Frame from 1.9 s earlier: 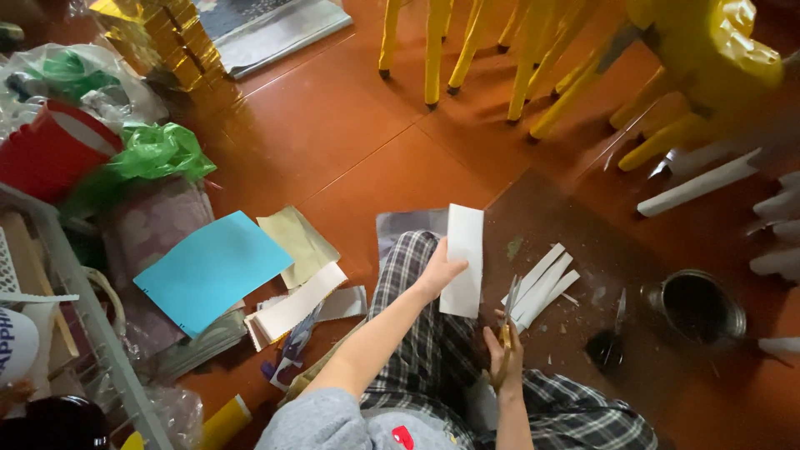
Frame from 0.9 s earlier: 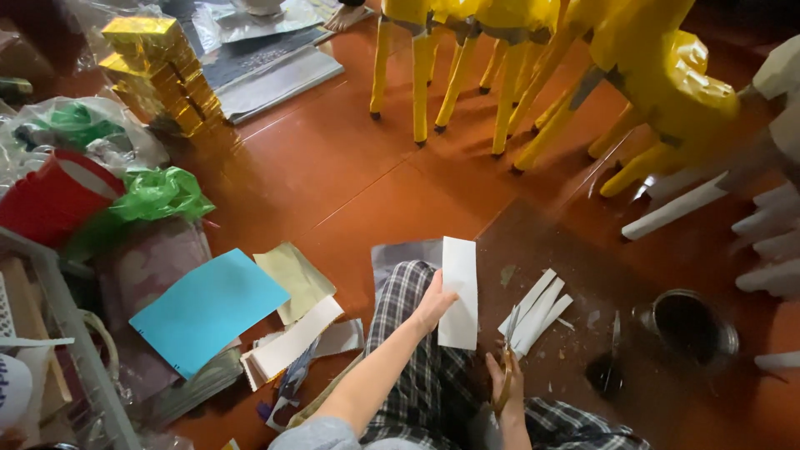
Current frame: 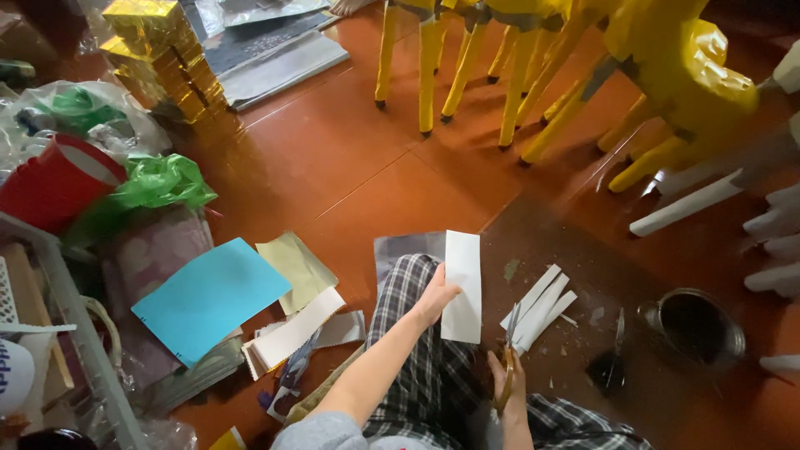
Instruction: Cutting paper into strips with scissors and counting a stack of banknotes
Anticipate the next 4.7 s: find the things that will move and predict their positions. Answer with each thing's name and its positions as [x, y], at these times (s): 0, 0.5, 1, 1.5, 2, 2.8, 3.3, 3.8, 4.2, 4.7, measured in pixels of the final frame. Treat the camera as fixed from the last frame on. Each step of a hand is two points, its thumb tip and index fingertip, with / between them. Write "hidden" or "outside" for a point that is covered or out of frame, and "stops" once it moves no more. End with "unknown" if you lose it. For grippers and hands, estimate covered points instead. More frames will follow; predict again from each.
folded white paper sheet: [462, 286] [463, 287] [463, 286] [463, 285] [476, 304] [465, 320] stops
left hand: [461, 289]/[456, 265] [462, 288]/[457, 265] [463, 288]/[457, 265] [462, 288]/[456, 264] [473, 310]/[467, 283] [462, 267]/[456, 272] [459, 268]/[451, 272] [460, 270]/[453, 274] [457, 264]/[458, 267] [459, 267]/[473, 270]
right hand: [491, 351]/[501, 345] [495, 352]/[497, 343] [495, 350]/[495, 342] [492, 349]/[496, 342] [495, 351]/[501, 338] [483, 365]/[486, 344] [480, 366]/[486, 344] [480, 367]/[485, 345] [483, 366]/[488, 345] [482, 368]/[479, 352]

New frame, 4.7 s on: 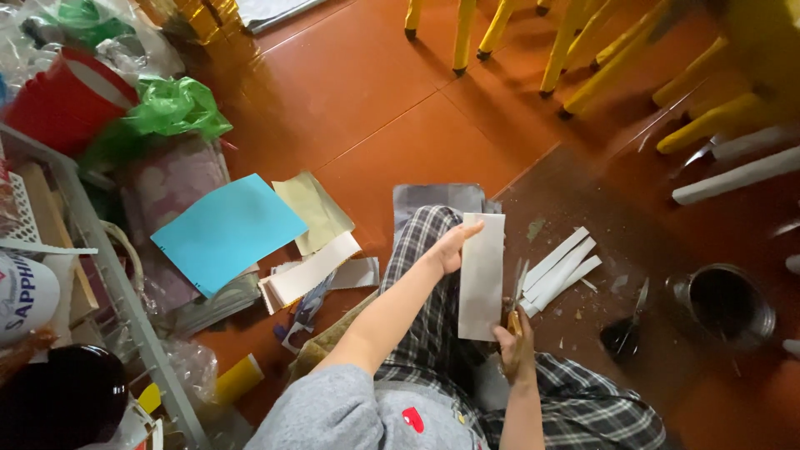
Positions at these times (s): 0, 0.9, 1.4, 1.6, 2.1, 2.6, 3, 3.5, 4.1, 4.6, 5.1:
folded white paper sheet: [481, 276] [505, 265] [496, 260] [484, 264] [475, 272] [474, 274] [472, 272] [470, 271] [505, 219] [505, 198] [515, 211]
gold-handled scissors: [515, 315] [529, 312] [531, 315] [526, 314] [520, 315] [521, 316] [516, 313] [518, 311] [531, 318] [499, 315] [498, 317]
left hand: [482, 221]/[496, 225] [513, 254]/[526, 271] [506, 248]/[518, 268] [484, 228]/[512, 240] [467, 210]/[483, 206] [462, 204]/[483, 202] [472, 211]/[476, 207] [475, 204]/[473, 206] [518, 230]/[521, 229] [498, 190]/[528, 207] [509, 202]/[541, 231]
right hand: [495, 325]/[494, 309] [497, 312]/[522, 291] [497, 306]/[516, 289] [507, 321]/[512, 301] [496, 317]/[499, 303] [503, 314]/[503, 300] [495, 316]/[493, 301] [496, 314]/[499, 299] [517, 314]/[506, 315] [492, 323]/[486, 304] [487, 319]/[484, 303]

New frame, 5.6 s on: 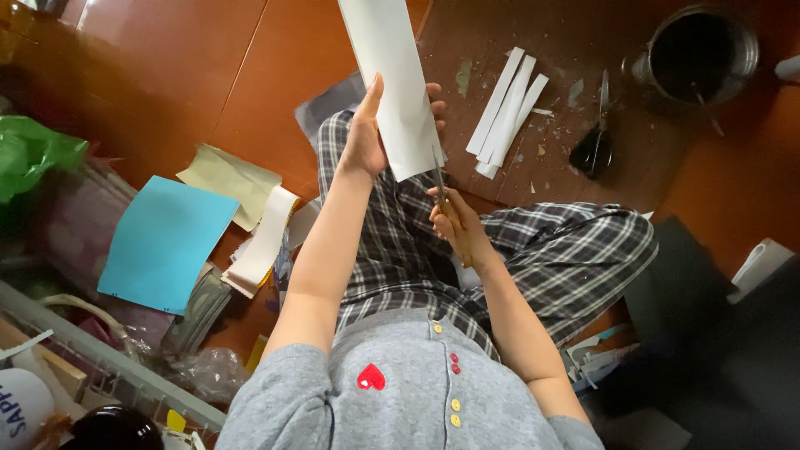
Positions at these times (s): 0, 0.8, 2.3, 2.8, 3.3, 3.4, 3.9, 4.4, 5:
folded white paper sheet: [392, 82] [404, 80] [441, 100] [452, 105] [463, 111] [466, 117] [470, 108] [450, 110] [455, 128]
gold-handled scissors: [445, 202] [446, 202] [452, 196] [470, 215] [468, 191] [466, 190] [486, 197] [474, 200] [465, 205]
left hand: [378, 75]/[438, 89] [393, 80]/[442, 91] [455, 124]/[437, 123] unknown
right hand: [435, 211]/[427, 195] [433, 210]/[429, 191] [450, 204]/[450, 177] [465, 220]/[477, 192] [466, 199]/[467, 173] [465, 196]/[465, 177] [473, 211]/[473, 184] [469, 209]/[469, 180] [460, 204]/[464, 182]

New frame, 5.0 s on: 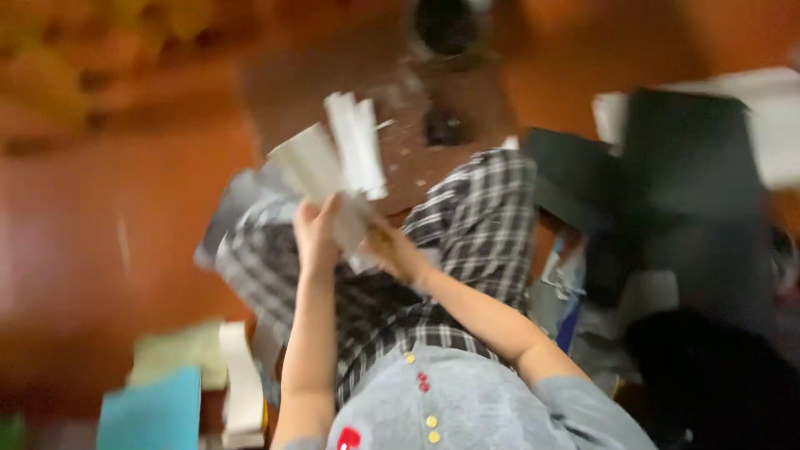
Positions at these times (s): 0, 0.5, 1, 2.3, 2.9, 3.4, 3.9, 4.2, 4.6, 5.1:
folded white paper sheet: [322, 185] [319, 197] [319, 200] [321, 206] [327, 203] [334, 172] [334, 170] [325, 162] [310, 158] [243, 157]
gold-handled scissors: [375, 234] [378, 237] [374, 240] [373, 239] [360, 231] [355, 183] [344, 158] [344, 149] [344, 152] [352, 214]
narrow white paper strip: hidden hidden hidden hidden hidden hidden hidden [338, 133] [342, 156] [342, 156]
left hand: [338, 197]/[332, 203] [334, 194]/[326, 197] [330, 195]/[325, 199] [330, 201]/[324, 202] [314, 195]/[315, 207] [324, 163]/[324, 178] [325, 154]/[326, 166] [329, 144]/[330, 153] [310, 152]/[316, 153] [221, 147]/[244, 131]
right hand: [370, 237]/[362, 218] [365, 247]/[365, 226] [361, 250]/[363, 219] [362, 249]/[369, 224] [341, 235]/[345, 222] [336, 181]/[342, 186] [329, 152]/[335, 163] [324, 144]/[332, 159] [330, 151]/[334, 159] [345, 221]/[344, 215]

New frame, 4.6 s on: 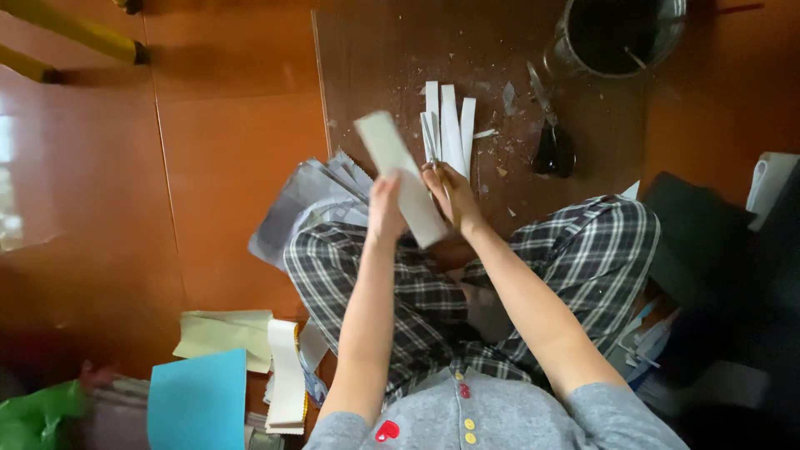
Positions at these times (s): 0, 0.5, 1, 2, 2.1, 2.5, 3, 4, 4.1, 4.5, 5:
folded white paper sheet: [400, 175] [324, 171] [320, 177] [346, 167] [348, 168] [362, 165] [385, 164] [404, 172] [405, 172] [401, 173] [394, 169]
gold-handled scissors: [439, 171] [440, 254] [402, 265] [413, 253] [412, 250] [415, 244] [424, 235] [425, 211] [425, 209] [421, 190] [410, 172]
left hand: [402, 169]/[407, 169] [307, 156]/[333, 135] [312, 164]/[339, 139] [344, 153]/[362, 151] [342, 156]/[353, 150] [361, 160]/[368, 163] [385, 164]/[392, 175] [393, 161]/[394, 178] [393, 161]/[395, 177] [393, 163]/[396, 175] [384, 159]/[397, 176]
right hand: [425, 171]/[424, 173] [433, 264]/[429, 249] [389, 280]/[393, 262] [400, 262]/[403, 250] [401, 261]/[402, 250] [401, 249]/[407, 247] [411, 240]/[413, 237] [407, 211]/[414, 214] [408, 210]/[414, 215] [400, 190]/[406, 198] [389, 170]/[397, 177]

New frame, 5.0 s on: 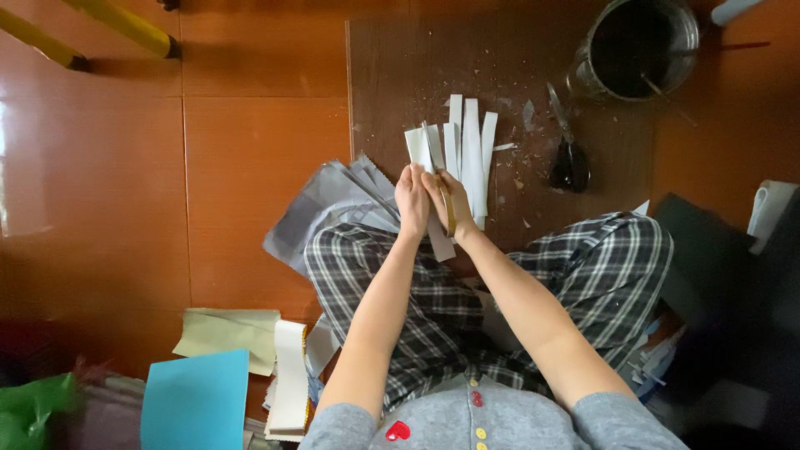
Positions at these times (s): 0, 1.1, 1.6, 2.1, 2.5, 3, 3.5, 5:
folded white paper sheet: [424, 175] [507, 136] [528, 136] [528, 130] [564, 176] stops
gold-handled scissors: [439, 179] [530, 166] [545, 146] [539, 143] [497, 306] [473, 358] [527, 179] [541, 302]
narrow white paper strip: [436, 148] [422, 154] [444, 197] [388, 206] [375, 349] [372, 375] [350, 343] [457, 363]
left hand: [414, 165]/[424, 182] [453, 151]/[443, 144] [416, 148]/[411, 141] [392, 188]/[389, 191] [366, 318]/[366, 317] [349, 338]/[348, 335] [338, 326]/[343, 319] [451, 333]/[451, 322]
right hand: [420, 175]/[424, 184] [526, 165]/[527, 143] [548, 158]/[552, 129] [551, 136]/[533, 153] [493, 350]/[468, 295] [482, 383]/[449, 342] [518, 199]/[532, 174] [472, 315]/[467, 311]

